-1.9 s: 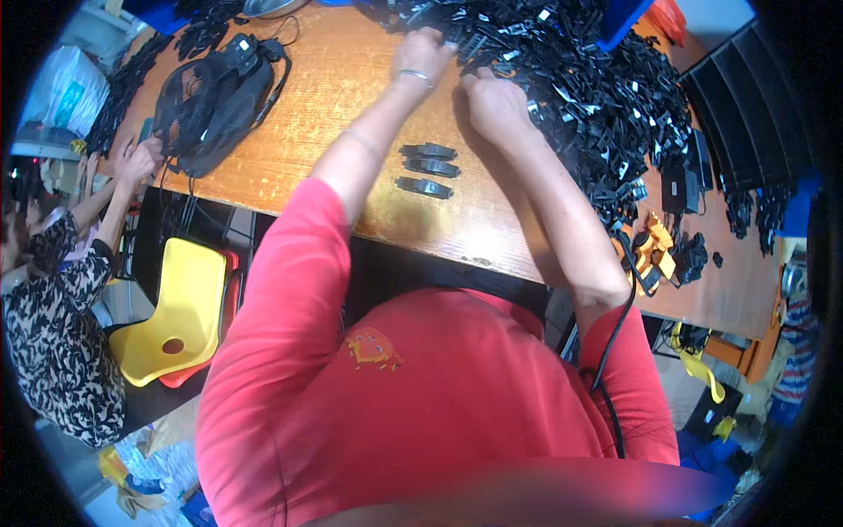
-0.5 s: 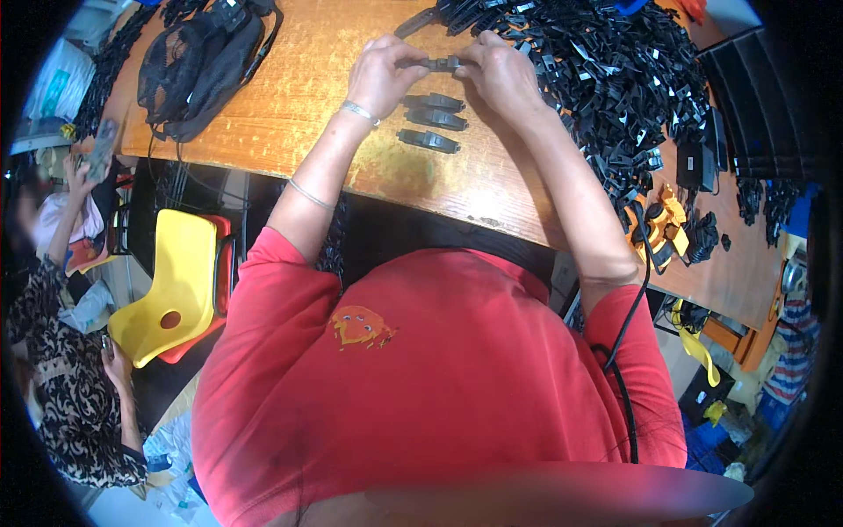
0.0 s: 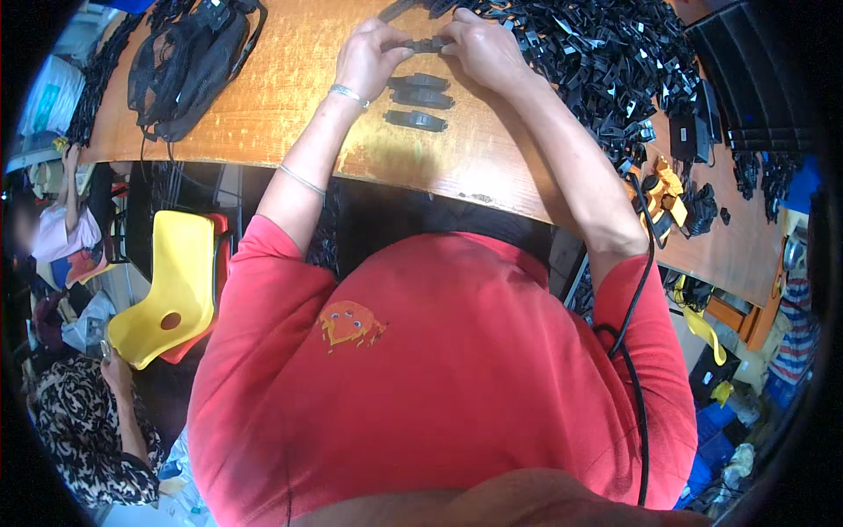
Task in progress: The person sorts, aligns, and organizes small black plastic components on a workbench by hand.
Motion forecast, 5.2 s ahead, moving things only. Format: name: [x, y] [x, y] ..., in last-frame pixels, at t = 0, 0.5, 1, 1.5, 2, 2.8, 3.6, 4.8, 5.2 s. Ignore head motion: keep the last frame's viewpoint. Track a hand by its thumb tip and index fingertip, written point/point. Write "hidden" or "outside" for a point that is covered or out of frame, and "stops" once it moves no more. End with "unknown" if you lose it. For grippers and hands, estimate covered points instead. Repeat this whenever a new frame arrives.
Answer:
black plastic clip: [415, 120] [415, 120] [415, 120] [415, 120] [415, 120] [415, 120] [439, 99] hidden hidden
black plastic clip: [423, 99] [423, 99] [423, 99] [423, 99] [423, 99] [423, 99] [443, 87] hidden hidden
black plastic clip: [423, 45] [420, 51] [429, 75] [429, 75] [429, 75] [429, 75] [440, 71] hidden hidden
black plastic clip: [396, 8] [396, 8] [402, 6] [412, 18] [408, 21] [420, 42] hidden hidden hidden
left hand: [407, 51]/[404, 39] [409, 59]/[411, 45] [399, 18]/[393, 2] [405, 25]/[397, 19] [406, 32]/[394, 23] [405, 50]/[401, 41] [456, 122]/[448, 41] [274, 300]/[264, 312] [282, 312]/[276, 315]
right hand: [446, 48]/[446, 37] [429, 53]/[430, 45] [500, 60]/[497, 45] [465, 57]/[465, 51] [478, 59]/[473, 48] [436, 44]/[441, 32] [456, 65]/[457, 54] [413, 165]/[408, 160] [421, 156]/[412, 152]

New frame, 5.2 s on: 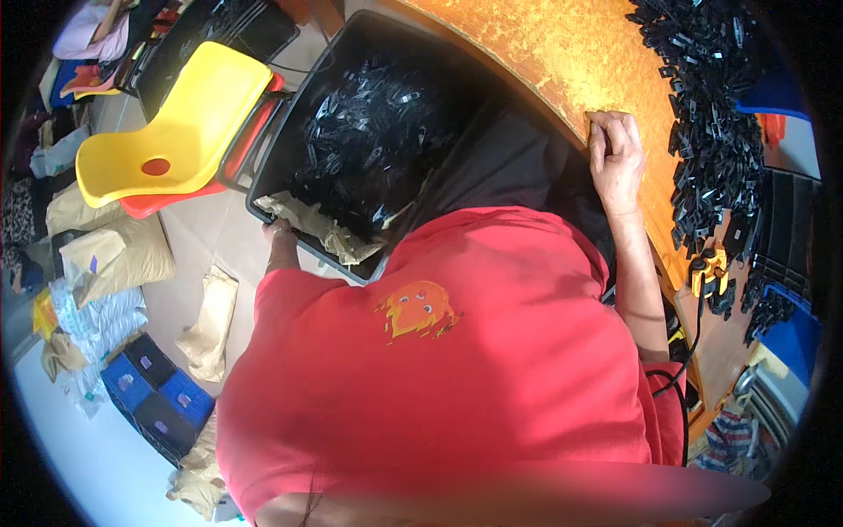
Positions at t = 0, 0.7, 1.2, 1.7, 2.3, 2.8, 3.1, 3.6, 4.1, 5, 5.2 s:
left hand: [282, 210]/[271, 210] [299, 208]/[283, 203] [306, 197]/[291, 192] [233, 163]/[240, 162] [218, 161]/[223, 163] [243, 159]/[234, 174] [399, 181]/[380, 148] [398, 207]/[405, 201] [380, 219]/[379, 215] [642, 33]/[654, 26] [640, 39]/[647, 30]
right hand: [601, 127]/[597, 119] [603, 127]/[595, 116] [605, 128]/[597, 116] [605, 129]/[598, 116] [607, 129]/[599, 116] [605, 130]/[597, 115] [597, 129]/[595, 121] [587, 133]/[589, 129] [636, 131]/[636, 125] [663, 117]/[670, 102] [657, 114]/[664, 104]

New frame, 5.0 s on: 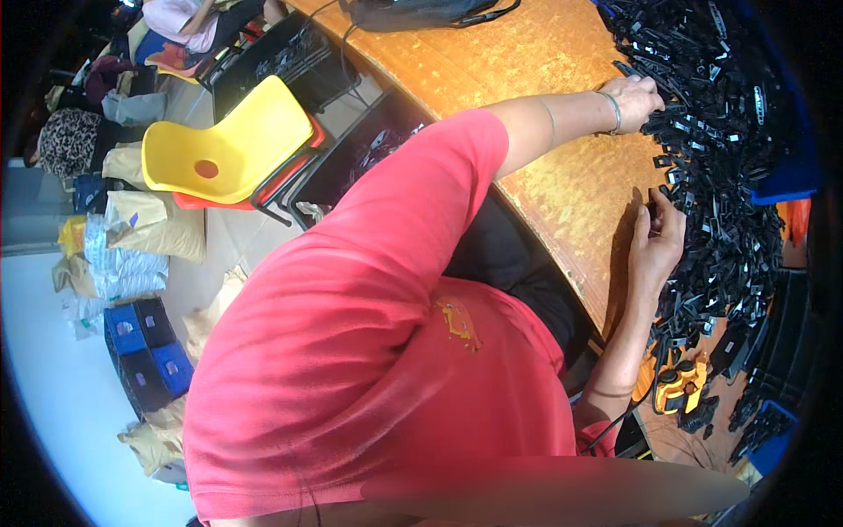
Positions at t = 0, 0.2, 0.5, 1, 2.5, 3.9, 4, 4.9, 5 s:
black plastic clip: hidden hidden [631, 118] [596, 145] [628, 192] [581, 178] [581, 179] [570, 160] [562, 165]
left hand: [645, 119]/[660, 111] [643, 126]/[652, 115] [616, 124]/[621, 117] [579, 134]/[586, 122] [615, 200]/[608, 184] [564, 181]/[571, 162] [564, 180]/[570, 161] [565, 168]/[562, 157] [548, 160]/[544, 148]
right hand: [645, 211]/[656, 195] [636, 207]/[645, 197] [624, 221]/[635, 216] [608, 168]/[621, 159] [648, 203]/[653, 190] [582, 224]/[606, 207] [583, 225]/[606, 208] [580, 171]/[591, 174] [576, 177]/[580, 171]

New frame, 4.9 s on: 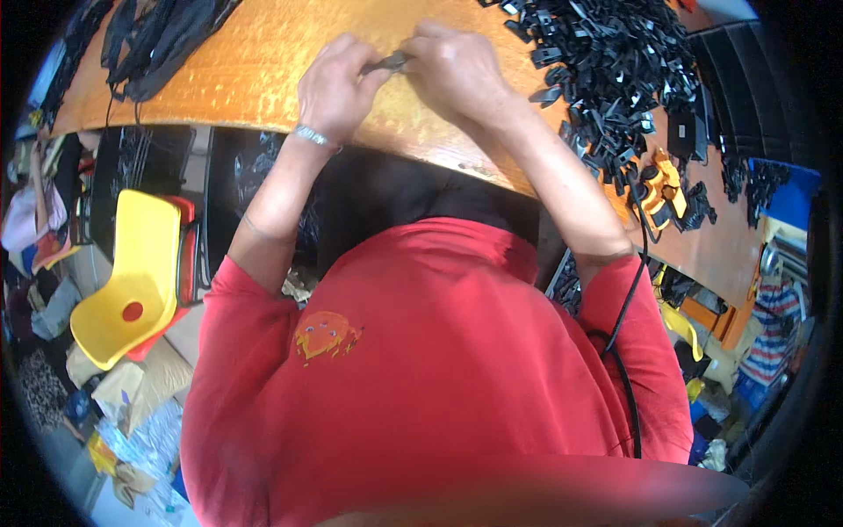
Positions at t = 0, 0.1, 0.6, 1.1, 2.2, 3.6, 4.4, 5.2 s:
black plastic clip: hidden hidden hidden outside [405, 26] hidden [342, 77] [342, 77]
black plastic clip: hidden hidden hidden hidden hidden outside [409, 17] [399, 13]
left hand: [387, 73]/[377, 65] [366, 79]/[354, 70] outside outside [392, 38]/[387, 29] outside [391, 26]/[384, 16] [387, 27]/[379, 15]
right hand: [404, 64]/[418, 59] [404, 73]/[405, 65] [516, 31]/[516, 25] [477, 70]/[481, 56] [429, 25]/[435, 9] [475, 25]/[475, 20] [432, 25]/[436, 11] [403, 26]/[410, 13]

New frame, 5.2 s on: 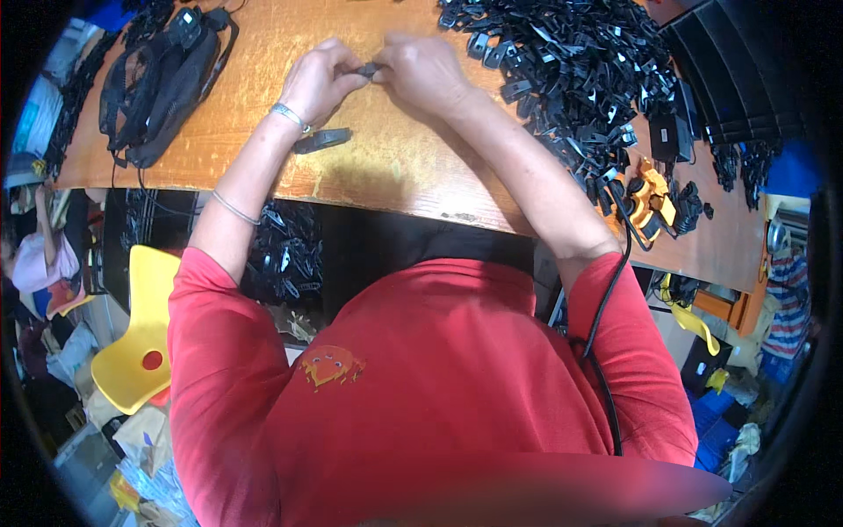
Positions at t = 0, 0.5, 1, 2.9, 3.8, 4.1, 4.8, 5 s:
black plastic clip: [367, 70] [375, 115] stops
black plastic clip: hidden hidden [419, 32] [391, 99] stops
black plastic clip: hidden hidden hidden hidden [412, 65] [411, 67] [409, 87] [402, 88]
left hand: [360, 82]/[351, 71] [456, 23]/outside [401, 32]/[388, 34] [369, 9]/outside [398, 64]/[402, 48] [395, 68]/[394, 54] [380, 87]/[394, 70] [419, 41]/[430, 23]
right hand: [374, 80]/[380, 65] [479, 49]/[472, 39] [451, 63]/[466, 50] [473, 128]/[477, 120] [465, 96]/[466, 81] [428, 69]/[436, 50] [426, 78]/[434, 68] [481, 41]/[470, 29]

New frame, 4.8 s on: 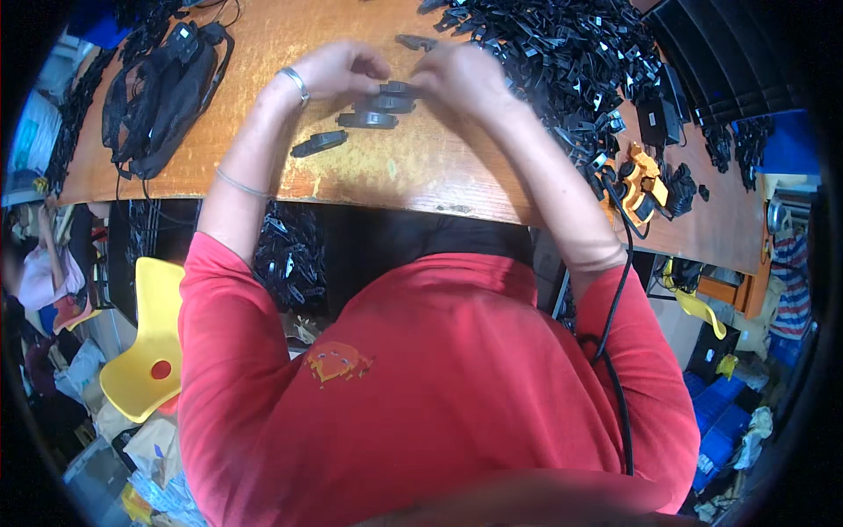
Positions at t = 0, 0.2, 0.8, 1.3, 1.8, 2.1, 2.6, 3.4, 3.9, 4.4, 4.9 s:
black plastic clip: [418, 42] [426, 44] [419, 51] [417, 53] [409, 50] [408, 70] stops
left hand: [373, 91]/[385, 74] [407, 45]/[416, 28] [405, 56]/[406, 41] [401, 59]/[400, 49] [404, 59]/[401, 49] [415, 26]/[414, 9] [435, 5]/[429, 1] [412, 34]/[418, 31] [408, 40]/[412, 28] [405, 50]/[399, 38] [402, 51]/[394, 39]
right hand: [415, 80]/[423, 71] [466, 41]/[455, 31] [454, 68]/[458, 61] [436, 60]/[437, 46] [424, 57]/[426, 50] [444, 26]/[448, 21] [448, 30]/[450, 22] [464, 45]/[467, 49] [451, 51]/[454, 41] [440, 47]/[442, 40] [421, 51]/[424, 44]

